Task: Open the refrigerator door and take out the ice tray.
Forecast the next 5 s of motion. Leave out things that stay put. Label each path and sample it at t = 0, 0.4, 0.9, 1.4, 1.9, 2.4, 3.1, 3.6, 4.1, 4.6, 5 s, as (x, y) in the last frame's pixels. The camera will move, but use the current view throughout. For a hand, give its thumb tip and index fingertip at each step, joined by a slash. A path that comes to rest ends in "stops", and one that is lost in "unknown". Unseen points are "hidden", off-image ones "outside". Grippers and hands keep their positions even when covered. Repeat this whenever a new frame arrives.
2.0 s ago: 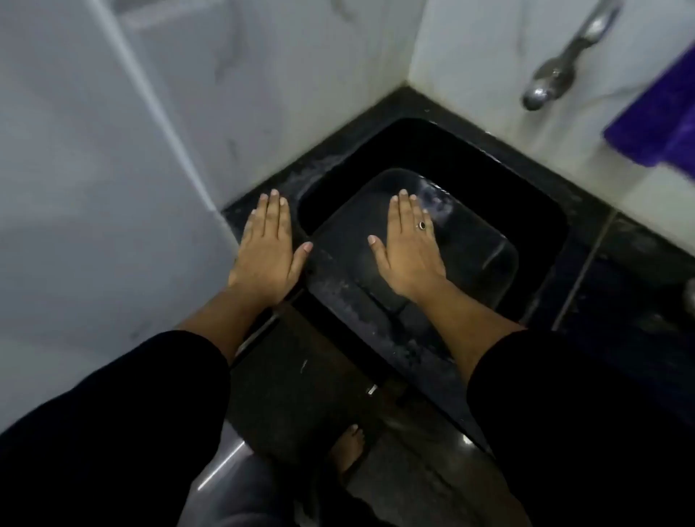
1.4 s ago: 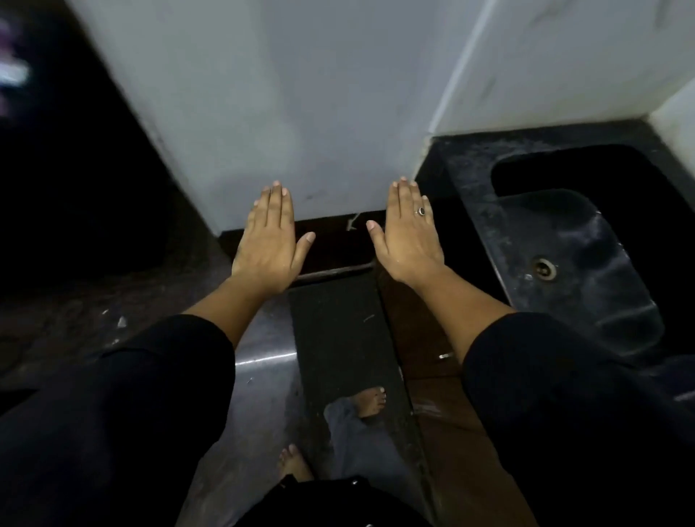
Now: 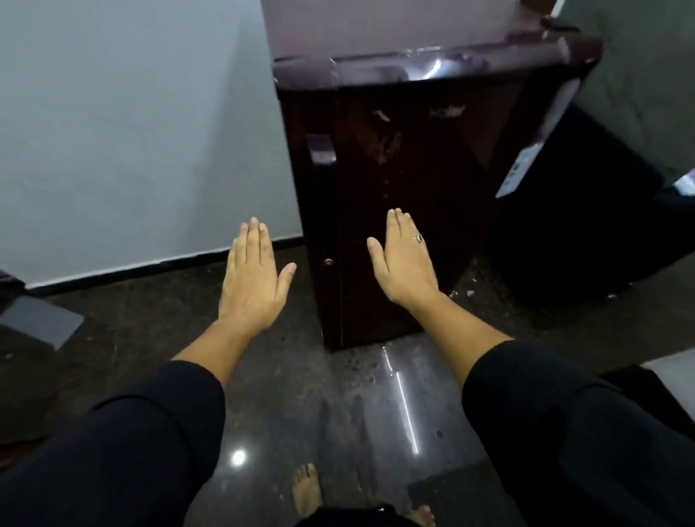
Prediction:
maroon refrigerator door: (418, 185) (418, 185) (412, 182) (417, 198) (450, 242) (509, 285) (540, 331) (577, 314) (577, 306) (583, 287) (583, 287)
left hand: (288, 262)/(257, 228) (278, 129)/(259, 72) (304, 91)/(307, 45) (314, 109)/(321, 65) (419, 206)/(436, 153) (572, 264)/(587, 204) outside outside outside outside (483, 207)/(482, 159)
right hand: (373, 238)/(394, 214) (340, 145)/(325, 176) (324, 141)/(306, 167) (340, 163)/(322, 192) (451, 241)/(428, 275) outside outside outside outside outside (549, 212)/(595, 167)

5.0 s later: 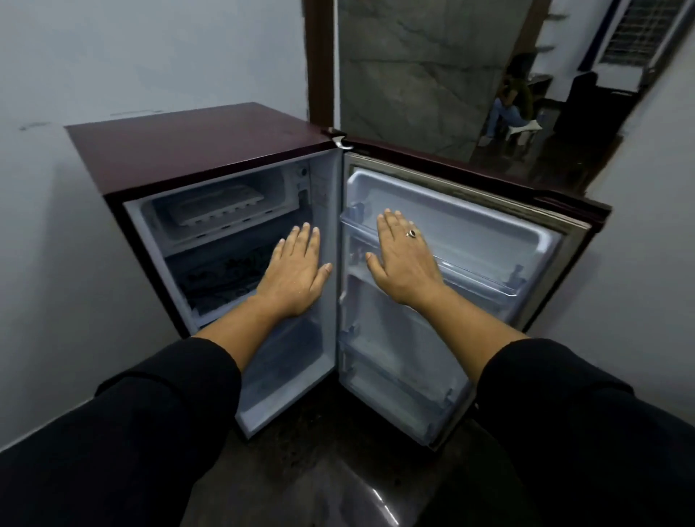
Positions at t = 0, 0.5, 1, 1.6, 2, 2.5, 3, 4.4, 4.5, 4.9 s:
white plastic ice tray: (215, 205) (215, 205) (215, 205) (215, 205) (228, 208) (233, 222) (252, 246) (325, 300) (339, 302) (462, 318)
left hand: (327, 261)/(313, 228) (242, 246)/(222, 229) (226, 233)/(202, 220) (204, 212)/(184, 214) (192, 209)/(204, 216) (179, 226)/(191, 224) (205, 253)/(208, 248) (255, 278)/(267, 280) (278, 278)/(287, 280) (409, 284)/(416, 286)
right hand: (369, 251)/(383, 214) (282, 239)/(287, 213) (258, 221)/(263, 203) (245, 206)/(257, 192) (262, 190)/(268, 209) (281, 200)/(274, 209) (291, 219)/(287, 229) (394, 283)/(377, 294) (415, 288)/(397, 299) (553, 320)/(527, 330)

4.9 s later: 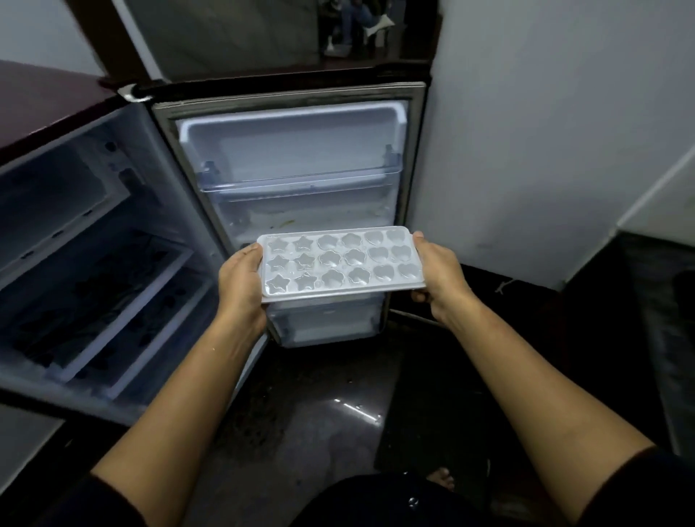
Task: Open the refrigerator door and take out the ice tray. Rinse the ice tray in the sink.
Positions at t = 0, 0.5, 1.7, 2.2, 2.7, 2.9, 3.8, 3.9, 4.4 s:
white plastic ice tray: (341, 264) (565, 242) outside outside outside outside outside outside outside
left hand: (271, 252)/(282, 249) (493, 216)/(506, 219) outside outside outside outside outside outside outside
right hand: (421, 234)/(403, 252) (654, 239)/(622, 253) outside outside outside outside outside outside outside

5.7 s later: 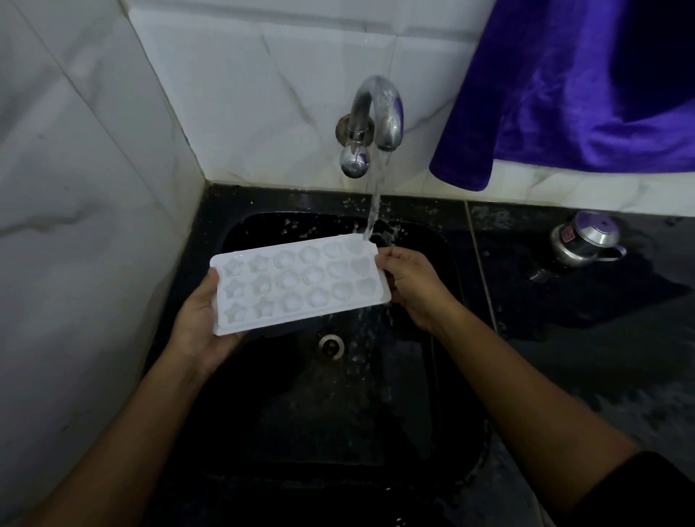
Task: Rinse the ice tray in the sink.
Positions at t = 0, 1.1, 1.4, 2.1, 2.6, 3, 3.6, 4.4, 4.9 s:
white plastic ice tray: (300, 284) (415, 256) (380, 243) (308, 237) (389, 234) (389, 254) (294, 275) (307, 290) (319, 314)
left hand: (216, 267)/(255, 263) (341, 220)/(369, 230) (306, 213)/(337, 221) (232, 216)/(271, 218) (320, 210)/(347, 217) (317, 229)/(342, 235) (213, 257)/(248, 258) (225, 270)/(264, 268) (232, 287)/(278, 290)
right hand: (377, 261)/(363, 263) (487, 258)/(473, 256) (455, 241)/(440, 240) (381, 225)/(369, 226) (460, 232)/(446, 231) (463, 250)/(449, 251) (357, 145)/(352, 166) (390, 260)/(382, 270) (406, 291)/(402, 286)

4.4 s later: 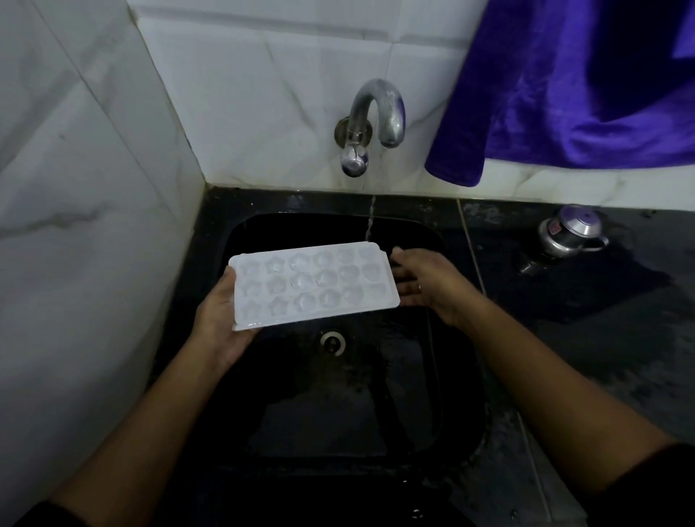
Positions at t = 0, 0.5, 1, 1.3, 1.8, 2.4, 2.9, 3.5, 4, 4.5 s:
white plastic ice tray: (313, 285) (327, 306) (326, 307) (323, 306) (321, 305) (326, 308) (318, 309) (324, 310) (319, 308) (317, 309)
left hand: (232, 266)/(271, 264) (242, 282)/(287, 283) (243, 284)/(287, 282) (238, 281)/(280, 281) (240, 281)/(278, 282) (245, 284)/(283, 285) (240, 290)/(279, 289) stops
right hand: (391, 253)/(384, 263) (408, 280)/(404, 277) (374, 288)/(380, 275) (373, 285)/(376, 271) (379, 277)/(379, 268) (381, 282)/(382, 274) (374, 287)/(373, 276) (369, 276)/(376, 275) (372, 284)/(371, 277) (370, 284)/(369, 292)

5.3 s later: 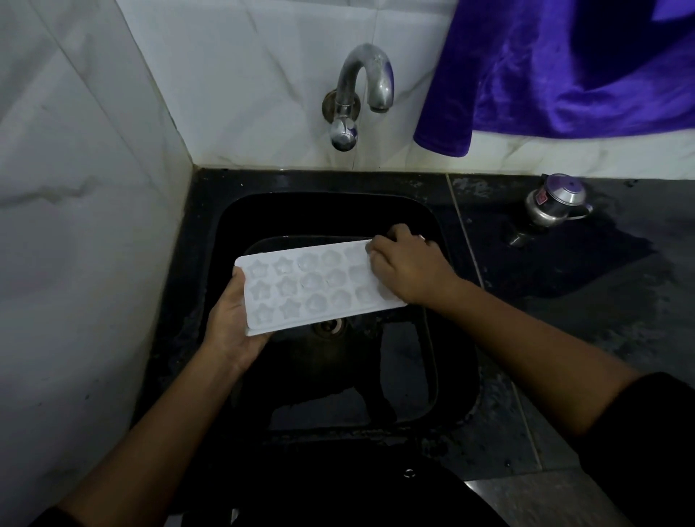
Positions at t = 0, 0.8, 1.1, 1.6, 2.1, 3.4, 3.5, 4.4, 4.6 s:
white plastic ice tray: (320, 286) (319, 282) (318, 283) (310, 277) (308, 279) (309, 276) (314, 282) stops
right hand: (374, 250)/(371, 252) (368, 255)/(364, 248) (367, 253)/(369, 248) (369, 253)/(363, 252) (355, 256)/(351, 246) (350, 253)/(342, 247) (354, 246)/(349, 249) (345, 255)/(342, 249) (351, 248)/(349, 253)

